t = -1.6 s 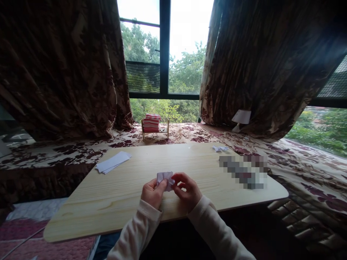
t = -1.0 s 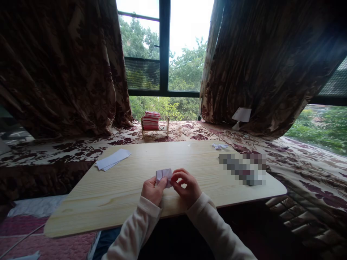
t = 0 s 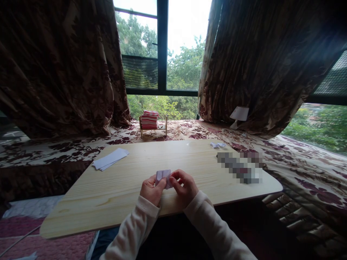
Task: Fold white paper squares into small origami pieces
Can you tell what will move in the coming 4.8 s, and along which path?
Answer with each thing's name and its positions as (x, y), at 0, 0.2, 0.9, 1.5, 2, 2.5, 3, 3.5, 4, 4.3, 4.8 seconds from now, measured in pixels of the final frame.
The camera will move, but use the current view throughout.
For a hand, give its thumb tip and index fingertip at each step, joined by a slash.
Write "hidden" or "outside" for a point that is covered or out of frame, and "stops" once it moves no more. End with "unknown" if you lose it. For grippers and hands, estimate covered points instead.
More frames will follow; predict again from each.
left hand: (166, 177)/(169, 177) (167, 179)/(169, 180) (167, 178)/(169, 181) (167, 178)/(170, 181) (168, 181)/(170, 184) (168, 180)/(170, 179) (168, 178)/(168, 179) (169, 181)/(169, 183) (171, 182)/(172, 184) (167, 178)/(169, 180) (166, 175)/(166, 181)
right hand: (171, 179)/(170, 181) (171, 178)/(170, 181) (171, 180)/(170, 182) (172, 179)/(172, 183) (172, 180)/(173, 183) (172, 178)/(173, 182) (170, 180)/(170, 183) (172, 179)/(171, 184) (172, 179)/(173, 185) (176, 172)/(173, 178) (170, 180)/(170, 182)

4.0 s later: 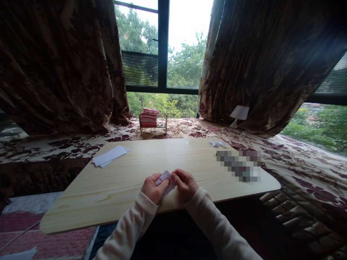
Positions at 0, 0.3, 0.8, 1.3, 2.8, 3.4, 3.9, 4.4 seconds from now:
folded white origami paper: (166, 181) (164, 178) (163, 177) stops
left hand: (171, 179)/(171, 181) (167, 175)/(168, 177) (165, 172)/(166, 178) (166, 176)/(167, 181) (167, 178)/(168, 181) (166, 174)/(165, 181) stops
right hand: (171, 176)/(173, 182) (176, 169)/(173, 175) (170, 178)/(170, 179) (170, 177)/(171, 179) (172, 179)/(170, 179) (172, 179)/(169, 184) (173, 180)/(168, 180) (170, 175)/(171, 182)

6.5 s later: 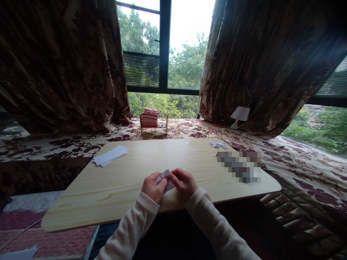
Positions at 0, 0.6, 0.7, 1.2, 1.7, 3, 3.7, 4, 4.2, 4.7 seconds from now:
folded white origami paper: (166, 180) (167, 180) (167, 179) (168, 179) (170, 185) (168, 170) (166, 172) (164, 172) (165, 172) (169, 170)
left hand: (169, 177)/(170, 179) (170, 177)/(171, 180) (171, 177)/(171, 180) (172, 178)/(171, 183) (173, 183)/(174, 189) (168, 175)/(168, 182) (168, 175)/(168, 175) (167, 173)/(167, 172) (168, 174)/(168, 172) (167, 175)/(167, 182)
right hand: (170, 175)/(171, 179) (172, 173)/(172, 180) (171, 174)/(172, 178) (171, 175)/(171, 177) (171, 179)/(172, 182) (174, 170)/(175, 180) (167, 179)/(167, 183) (169, 182)/(167, 184) (170, 177)/(171, 183) (176, 170)/(175, 175)

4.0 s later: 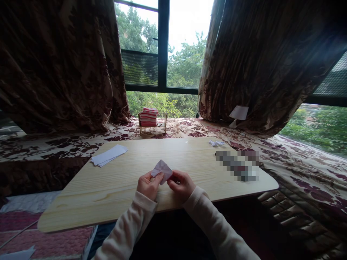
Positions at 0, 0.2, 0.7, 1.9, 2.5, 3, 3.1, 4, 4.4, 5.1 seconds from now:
folded white origami paper: (162, 171) (163, 171) (167, 169) (169, 196) stops
left hand: (164, 173)/(165, 172) (165, 173)/(166, 172) (164, 174)/(165, 181) (163, 201)/(168, 205) (168, 203)/(171, 206) (167, 205)/(170, 207) (167, 204)/(170, 206) (167, 204)/(169, 207) (167, 204)/(168, 208) (168, 206)/(172, 207)
right hand: (166, 181)/(165, 183) (168, 177)/(169, 183) (174, 169)/(173, 175) (177, 200)/(172, 202) (177, 203)/(171, 204) (176, 205)/(172, 209) (177, 205)/(172, 208) (174, 202)/(176, 206) (175, 203)/(175, 206) (181, 201)/(176, 201)

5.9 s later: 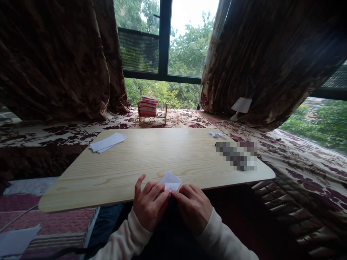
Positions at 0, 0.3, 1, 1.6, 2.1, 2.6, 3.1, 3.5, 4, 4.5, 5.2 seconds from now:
right hand: (179, 197)/(170, 191) (177, 195)/(170, 189) (179, 198)/(171, 193) (176, 193)/(172, 193) (181, 195)/(174, 186) (176, 186)/(170, 179) (173, 186)/(173, 192) (171, 186)/(173, 189) (173, 185)/(173, 189) (173, 185)/(173, 188) (175, 192)/(170, 190)

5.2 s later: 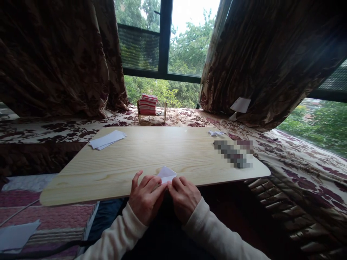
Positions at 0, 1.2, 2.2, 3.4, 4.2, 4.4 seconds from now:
left hand: (163, 189)/(168, 188) (162, 190)/(167, 179) (163, 192)/(167, 179) (161, 175)/(165, 173) (160, 176)/(164, 172) (160, 176)/(162, 169)
right hand: (173, 188)/(168, 186) (171, 175)/(171, 174) (167, 175)/(163, 176) (173, 176)/(173, 179) (173, 178)/(168, 180) (172, 178)/(169, 181)

